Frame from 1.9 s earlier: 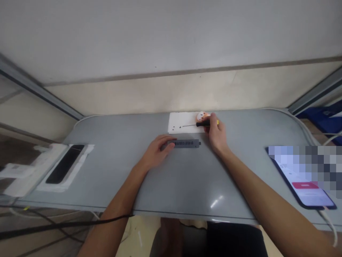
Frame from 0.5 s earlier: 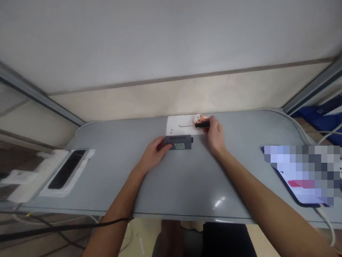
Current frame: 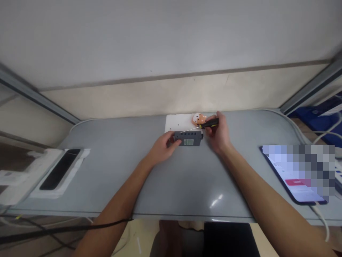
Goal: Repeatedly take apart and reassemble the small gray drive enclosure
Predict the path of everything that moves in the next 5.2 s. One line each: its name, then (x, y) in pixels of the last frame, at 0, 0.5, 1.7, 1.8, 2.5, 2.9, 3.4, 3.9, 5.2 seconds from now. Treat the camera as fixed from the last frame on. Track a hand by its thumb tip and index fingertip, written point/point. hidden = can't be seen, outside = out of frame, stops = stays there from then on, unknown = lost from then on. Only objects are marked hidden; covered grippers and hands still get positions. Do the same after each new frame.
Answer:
black and yellow screwdriver: (206, 125) (203, 127) (198, 122) (198, 123) (206, 123) (210, 126) (210, 126) (209, 126) (192, 125)
gray drive enclosure body: (188, 138) (189, 139) (181, 140) (179, 140) (179, 140) (179, 140) (180, 140) (181, 139) (184, 143)
left hand: (180, 140)/(180, 138) (176, 140)/(177, 134) (168, 140)/(170, 140) (165, 140)/(167, 140) (173, 140)/(178, 138) (175, 141)/(182, 138) (177, 142)/(185, 138) (178, 142)/(186, 136) (175, 143)/(175, 136)
right hand: (219, 109)/(209, 122) (215, 111)/(205, 124) (212, 112)/(201, 121) (210, 113)/(200, 122) (224, 108)/(210, 121) (224, 108)/(214, 124) (224, 108)/(214, 124) (225, 107)/(213, 123) (200, 118)/(192, 124)

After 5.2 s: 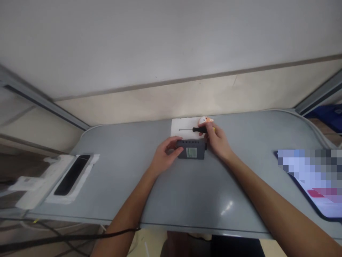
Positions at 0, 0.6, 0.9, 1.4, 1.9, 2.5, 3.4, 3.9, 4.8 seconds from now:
black and yellow screwdriver: (199, 129) (208, 125) (209, 124) (214, 129) (206, 132) (205, 132) (197, 133) (210, 128) (224, 129)
gray drive enclosure body: (191, 148) (194, 155) (194, 155) (192, 150) (190, 149) (190, 149) (190, 150) (190, 150) (193, 149)
gray enclosure cover with red lettering: hidden hidden hidden hidden (190, 153) (190, 153) (190, 153) (192, 154) (197, 153)
left hand: (181, 148)/(182, 141) (186, 151)/(187, 144) (188, 166)/(190, 144) (182, 144)/(183, 147) (171, 142)/(180, 141) (173, 144)/(178, 142) (175, 148)/(180, 147) (184, 155)/(188, 149) (192, 154)/(200, 146)
right hand: (207, 122)/(199, 128) (224, 114)/(210, 122) (226, 113)/(213, 122) (228, 114)/(217, 125) (219, 117)/(208, 128) (216, 117)/(208, 129) (205, 122)/(197, 131) (224, 115)/(212, 125) (235, 114)/(229, 124)

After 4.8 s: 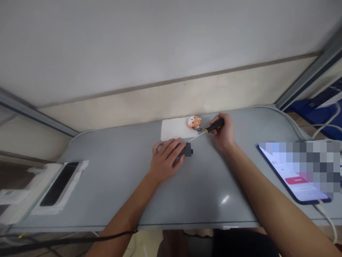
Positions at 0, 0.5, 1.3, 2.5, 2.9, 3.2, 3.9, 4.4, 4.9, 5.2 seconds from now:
black and yellow screwdriver: (211, 128) (210, 128) (211, 127) (212, 125) (214, 124) (221, 129) (203, 149) (202, 156) stops
gray enclosure cover with red lettering: (185, 152) (186, 152) (187, 153) (178, 155) (179, 153) (183, 151) stops
left hand: (181, 154)/(187, 145) (181, 152)/(186, 144) (181, 152)/(188, 144) (165, 146)/(171, 145) (173, 151)/(171, 146) (175, 151)/(177, 142) (172, 147)/(178, 144) (170, 146)/(175, 144) stops
right hand: (219, 113)/(214, 123) (219, 113)/(214, 123) (219, 114)/(216, 123) (221, 115)/(218, 122) (224, 114)/(219, 121) (235, 112)/(224, 125) (195, 142)/(207, 155) (196, 146)/(203, 161) (198, 145)/(203, 161) (199, 144)/(202, 161)

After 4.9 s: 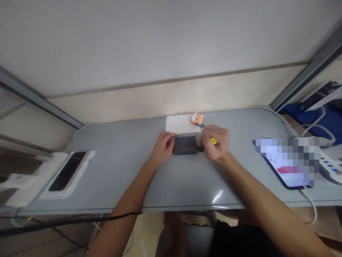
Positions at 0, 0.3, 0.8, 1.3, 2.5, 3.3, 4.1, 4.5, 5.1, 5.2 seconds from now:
black and yellow screwdriver: (207, 144) (207, 145) (193, 149) (199, 133) (202, 127) (201, 132) (203, 130) (199, 140) (199, 137) (200, 137)
gray drive enclosure body: (185, 146) (185, 146) (182, 146) (185, 146) (184, 146) (174, 150) stops
gray enclosure cover with red lettering: (185, 145) (185, 145) (182, 146) (185, 146) (184, 145) (174, 150) stops
left hand: (173, 138)/(179, 137) (173, 138)/(179, 137) (173, 138)/(178, 137) (180, 145)/(182, 142) (173, 133)/(173, 130) (171, 139)/(175, 138) (171, 139)/(173, 139) stops
right hand: (203, 134)/(207, 149) (204, 133)/(206, 148) (190, 139)/(190, 152) (209, 122)/(200, 130) (214, 119)/(205, 125) (208, 122)/(202, 130) (210, 119)/(203, 128) (200, 128)/(197, 139) (203, 124)/(199, 135) (204, 124)/(200, 134)

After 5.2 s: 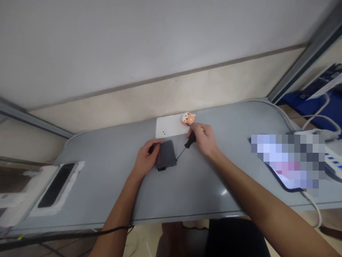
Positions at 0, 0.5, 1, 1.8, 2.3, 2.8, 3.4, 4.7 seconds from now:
black and yellow screwdriver: (190, 141) (196, 129) (194, 130) (195, 128) hidden hidden (103, 206) (156, 151)
gray drive enclosure body: (166, 155) (172, 162) (170, 162) (170, 162) (170, 162) (172, 161) (171, 164) (171, 164)
gray enclosure cover with red lettering: (166, 154) (172, 162) (170, 162) (170, 162) (170, 162) (172, 160) (171, 163) (171, 163)
left hand: (159, 144)/(163, 144) (164, 151)/(166, 143) (173, 143)/(173, 143) (165, 128)/(166, 129) (160, 169)/(159, 144) (163, 170)/(163, 148) (139, 138)/(141, 134) unknown
right hand: (192, 126)/(189, 138) (207, 115)/(197, 125) (202, 117)/(194, 126) (200, 118)/(195, 127) unknown

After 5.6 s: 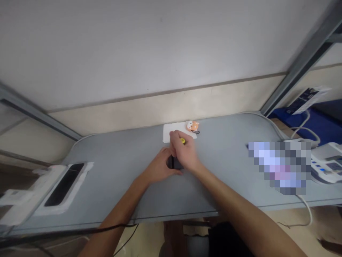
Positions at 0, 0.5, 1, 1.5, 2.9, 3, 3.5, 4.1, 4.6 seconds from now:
black and yellow screwdriver: (177, 148) (195, 136) (203, 126) (195, 144) (196, 130) (189, 131) (182, 138) stops
gray enclosure cover with red lettering: (178, 164) (198, 153) (203, 153) (203, 156) (217, 148) stops
right hand: (171, 129)/(178, 146) (190, 111)/(198, 127) (194, 115)/(201, 131) (186, 123)/(197, 135) (199, 118)/(204, 124) (191, 124)/(195, 125) (181, 133)/(186, 132) (182, 130)/(185, 131) (182, 130)/(184, 131)

